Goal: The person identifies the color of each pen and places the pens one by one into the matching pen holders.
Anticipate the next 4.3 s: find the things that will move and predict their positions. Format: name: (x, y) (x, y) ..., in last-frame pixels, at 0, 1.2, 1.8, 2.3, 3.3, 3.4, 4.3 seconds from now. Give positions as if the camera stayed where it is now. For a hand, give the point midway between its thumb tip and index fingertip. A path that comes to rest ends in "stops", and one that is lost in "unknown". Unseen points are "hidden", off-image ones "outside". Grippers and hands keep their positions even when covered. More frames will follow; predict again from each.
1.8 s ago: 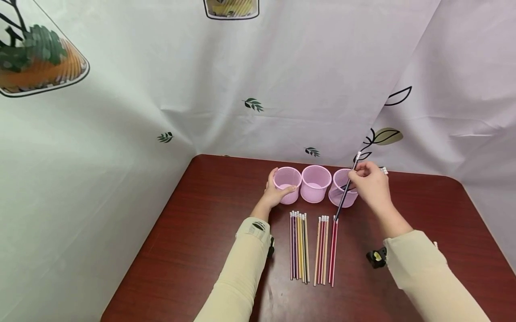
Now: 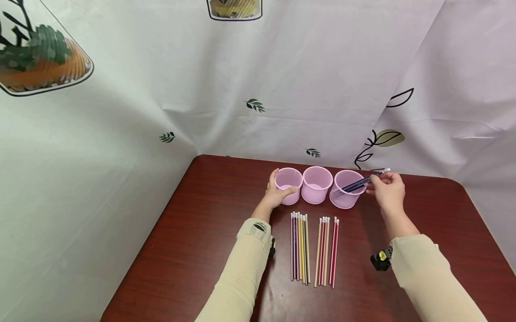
right hand: (377, 176) (377, 182) (368, 182) (310, 221) (305, 236) stops

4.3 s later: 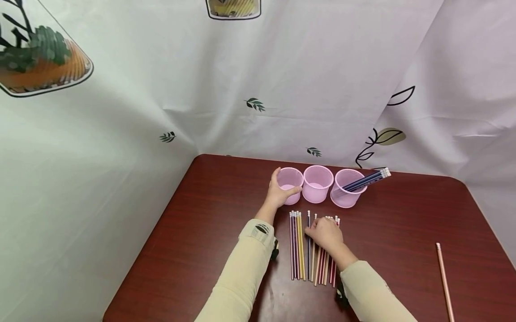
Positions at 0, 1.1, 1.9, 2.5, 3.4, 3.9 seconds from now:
dark blue pencil: (309, 246) (327, 218) (350, 185) (370, 169) (377, 175) (375, 180)
right hand: (308, 234) (328, 206) (356, 173) (381, 161) (385, 171) (386, 174)

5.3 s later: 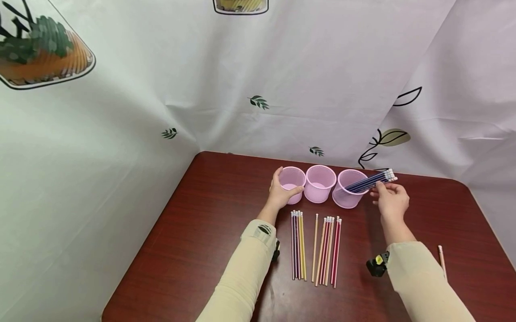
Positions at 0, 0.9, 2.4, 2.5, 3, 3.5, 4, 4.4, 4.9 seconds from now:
dark blue pencil: (295, 245) (295, 245) (299, 246) (300, 246) (305, 247) (305, 247) (312, 233) (327, 219) (338, 208)
right hand: (381, 184) (359, 189) (298, 242) (299, 242) (305, 244) (304, 244) (312, 228) (327, 215) (337, 201)

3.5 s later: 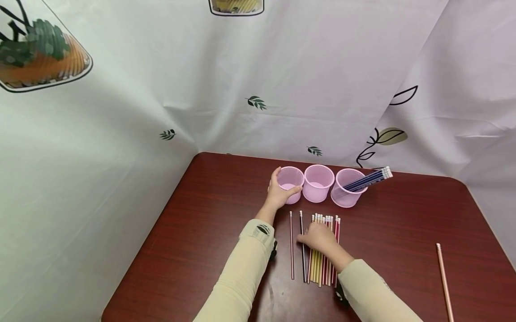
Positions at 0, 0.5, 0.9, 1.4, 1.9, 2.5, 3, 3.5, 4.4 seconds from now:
dark blue pencil: (303, 246) (310, 232) (325, 218) (336, 207) (347, 193) (358, 181) (372, 172) (380, 173) (370, 184)
right hand: (302, 243) (310, 228) (325, 214) (335, 201) (350, 187) (363, 176) (379, 165) (387, 168) (371, 185)

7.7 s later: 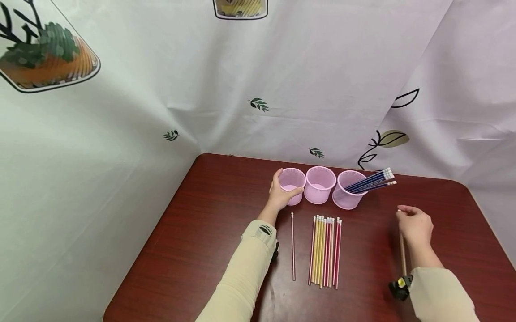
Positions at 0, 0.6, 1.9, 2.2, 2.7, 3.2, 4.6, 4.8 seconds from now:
yellow pencil: (402, 249) (378, 239) (350, 168) (342, 167) (333, 178) (335, 181) stops
right hand: (402, 212) (382, 202) (370, 147) (363, 155) (350, 168) (349, 172) (335, 223) (334, 229)

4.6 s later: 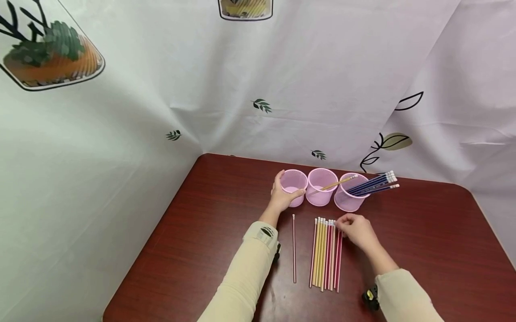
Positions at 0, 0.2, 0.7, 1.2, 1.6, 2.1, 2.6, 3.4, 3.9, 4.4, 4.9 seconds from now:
yellow pencil: (332, 255) (332, 255) (333, 255) (331, 253) (330, 252) (331, 247) (336, 236) (341, 206) (350, 183) (350, 174) (344, 181)
right hand: (336, 225) (336, 231) (335, 234) (330, 232) (329, 232) (333, 227) (337, 215) (349, 185) (365, 167) (367, 168) (356, 177)

